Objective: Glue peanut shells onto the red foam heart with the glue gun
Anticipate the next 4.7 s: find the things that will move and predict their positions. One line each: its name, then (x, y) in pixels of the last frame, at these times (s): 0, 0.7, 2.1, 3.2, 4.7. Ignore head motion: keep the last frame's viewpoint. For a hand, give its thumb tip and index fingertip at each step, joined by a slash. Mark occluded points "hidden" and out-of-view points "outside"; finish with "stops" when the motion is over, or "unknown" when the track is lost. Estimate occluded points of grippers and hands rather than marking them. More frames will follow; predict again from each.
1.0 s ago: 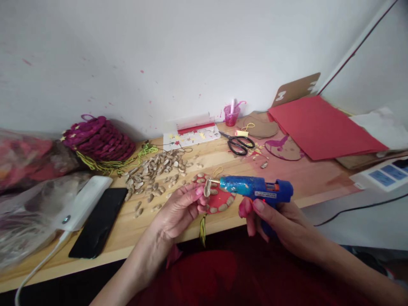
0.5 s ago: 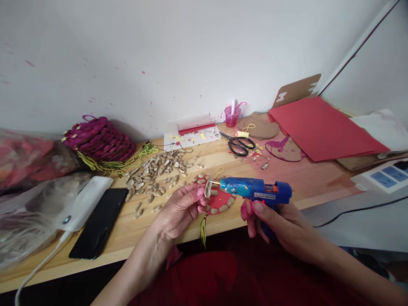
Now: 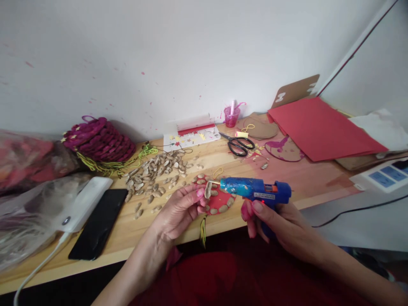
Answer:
blue hot glue gun: (258, 191) (259, 190) (257, 200) (259, 201) (260, 179)
peanut shell half: (208, 190) (207, 189) (205, 183) (207, 183) (220, 198)
left hand: (206, 190)/(207, 192) (205, 190)/(206, 193) (203, 185)/(200, 194) (204, 184)/(201, 193) (217, 202)/(218, 202)
right hand: (251, 202)/(247, 220) (251, 199)/(248, 219) (249, 213)/(252, 237) (250, 215)/(254, 238) (254, 179)/(248, 189)

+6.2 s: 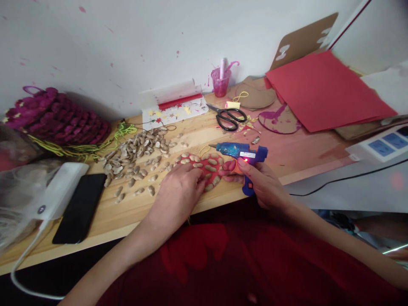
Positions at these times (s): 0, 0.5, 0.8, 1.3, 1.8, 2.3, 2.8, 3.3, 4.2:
left hand: (206, 179)/(207, 179) (196, 177)/(200, 176) (204, 180)/(209, 176) (210, 193)/(211, 178) (207, 193)/(211, 179) (212, 195)/(211, 184) (208, 194)/(210, 184) (210, 195)/(210, 185) (212, 193)/(211, 178)

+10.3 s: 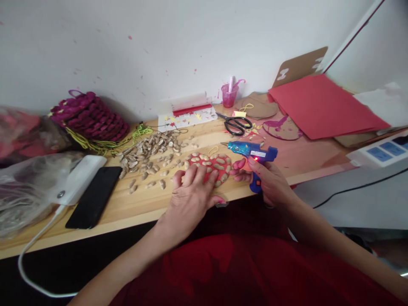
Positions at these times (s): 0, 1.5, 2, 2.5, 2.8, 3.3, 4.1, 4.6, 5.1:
blue hot glue gun: (256, 152) (257, 153) (257, 152) (258, 152) (261, 152) (287, 152) (293, 158) (306, 155) (322, 140)
red foam heart with yellow tassel: (208, 169) (207, 167) (210, 162) (210, 157) stops
left hand: (222, 199)/(216, 172) (195, 177)/(193, 183) (199, 176)/(190, 178) (195, 181)/(188, 167) (202, 185)/(196, 168) (204, 185)/(202, 171) stops
right hand: (246, 158)/(241, 165) (247, 158)/(242, 164) (247, 160)/(243, 165) (252, 157)/(242, 164) (250, 157)/(242, 164) (293, 151)/(270, 163) (285, 183)/(280, 169) (295, 194)/(287, 171) (325, 170)/(305, 147)

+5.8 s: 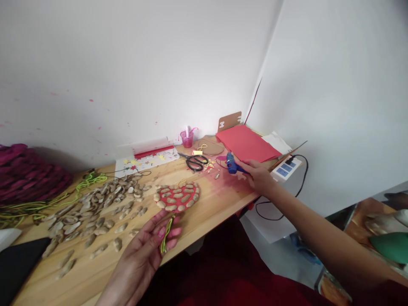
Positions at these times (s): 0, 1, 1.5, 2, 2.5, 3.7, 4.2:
red foam heart with yellow tassel: (177, 196) (174, 200) (175, 208) (192, 185) (193, 185) (190, 187) (173, 173)
left hand: (168, 229)/(167, 211) (170, 223)/(172, 211) (175, 246)/(183, 223) (129, 211)/(138, 201) (170, 173)/(167, 165) (140, 216)/(138, 227) (175, 186)/(172, 188)
right hand: (243, 173)/(234, 161) (218, 197)/(215, 194) (191, 195)/(187, 200) (203, 182)/(203, 182) (205, 183)/(203, 178) (204, 185)/(206, 186) (195, 166)/(193, 171)

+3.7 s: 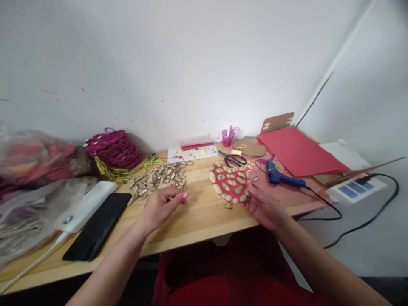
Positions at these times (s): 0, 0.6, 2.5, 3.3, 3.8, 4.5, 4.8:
red foam heart with yellow tassel: (230, 183) (217, 167) (188, 152) (194, 154) stops
left hand: (188, 196)/(185, 204) (220, 178)/(215, 179) (199, 163)/(197, 168) (204, 167)/(200, 167) (204, 168)/(200, 163) stops
right hand: (246, 184)/(246, 185) (238, 163)/(234, 169) (225, 135)/(228, 132) (221, 133)/(224, 130) (219, 132)/(222, 129) (219, 135)/(222, 133) (220, 133)/(222, 136)

